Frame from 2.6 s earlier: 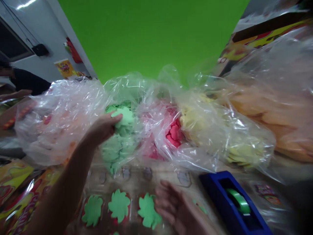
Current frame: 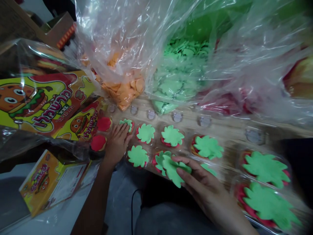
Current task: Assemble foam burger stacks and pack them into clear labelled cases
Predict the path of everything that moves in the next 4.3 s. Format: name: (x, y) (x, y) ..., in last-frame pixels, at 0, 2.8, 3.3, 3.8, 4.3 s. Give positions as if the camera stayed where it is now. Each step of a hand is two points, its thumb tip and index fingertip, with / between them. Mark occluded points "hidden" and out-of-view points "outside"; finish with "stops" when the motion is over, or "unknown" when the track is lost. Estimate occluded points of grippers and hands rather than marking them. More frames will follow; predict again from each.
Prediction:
green foam lettuce pieces: (175, 169) hidden hidden (118, 149) (118, 149)
green foam lettuce piece: hidden hidden hidden (253, 61) (176, 115)
left hand: (130, 136)/(130, 127) (191, 50)/(185, 50) (178, 32)/(172, 36) (273, 41)/(259, 53) (178, 108)/(167, 110)

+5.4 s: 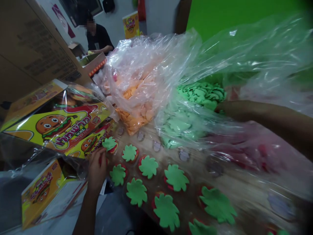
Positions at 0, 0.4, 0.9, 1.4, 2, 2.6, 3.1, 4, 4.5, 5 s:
green foam lettuce piece: (129, 153) (129, 153) (129, 153) (129, 153) (129, 150) (130, 149) (126, 148) (142, 174) (130, 177) (131, 187)
green foam lettuce piece: hidden (229, 91) (178, 178) (98, 163) stops
red foam tomato slice: hidden hidden hidden hidden (132, 155) (132, 154) (129, 151) (147, 168) (136, 168) (141, 176)
left hand: (104, 153)/(107, 149) (128, 154)/(128, 151) (161, 162)/(160, 155) (95, 161)/(92, 155) (129, 153)/(131, 149) (129, 151)/(130, 151) (125, 149)/(127, 149) (139, 177)/(141, 158) (127, 167)/(135, 169) (129, 177)/(140, 174)
right hand: (222, 93)/(212, 103) (232, 91)/(229, 84) (210, 174)/(194, 153) (204, 193)/(194, 180) (179, 195)/(174, 187) (181, 194)/(176, 188) (157, 169)/(152, 171) (145, 175)/(146, 157) (141, 180)/(138, 173) (142, 184)/(135, 180)

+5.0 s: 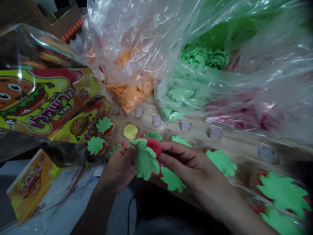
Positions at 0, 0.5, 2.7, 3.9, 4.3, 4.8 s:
green foam lettuce piece: (145, 159) (127, 132) (131, 130) stops
red foam tomato slice: (154, 146) (135, 130) hidden hidden hidden hidden
bunch of orange foam buns: hidden hidden hidden hidden (272, 96) (306, 184)
left hand: (139, 149)/(149, 146) (129, 124)/(128, 125) (169, 59)/(165, 62) unknown
right hand: (155, 154)/(147, 151) (172, 151)/(165, 146) (183, 83)/(179, 79) (199, 75)/(194, 65) outside/(246, 81) outside/(264, 142)

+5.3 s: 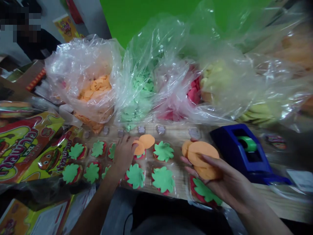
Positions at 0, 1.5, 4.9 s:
bunch of orange foam buns: (203, 159) (261, 214) hidden
left hand: (135, 143)/(138, 140) (207, 162)/(210, 162) (115, 98)/(128, 108)
right hand: (197, 154)/(190, 139) (262, 212)/(233, 183) (145, 146)/(146, 124)

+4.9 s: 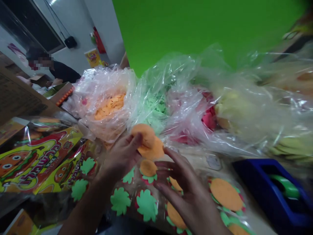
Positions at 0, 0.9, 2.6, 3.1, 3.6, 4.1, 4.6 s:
bunch of orange foam buns: (148, 142) (195, 203) hidden hidden hidden hidden hidden
bunch of orange foam buns: hidden hidden hidden hidden (130, 112) (163, 184) (146, 194)
left hand: (139, 128)/(146, 134) outside/(150, 207) (120, 103)/(118, 102) unknown
right hand: (163, 177)/(164, 152) (196, 210)/(198, 198) unknown

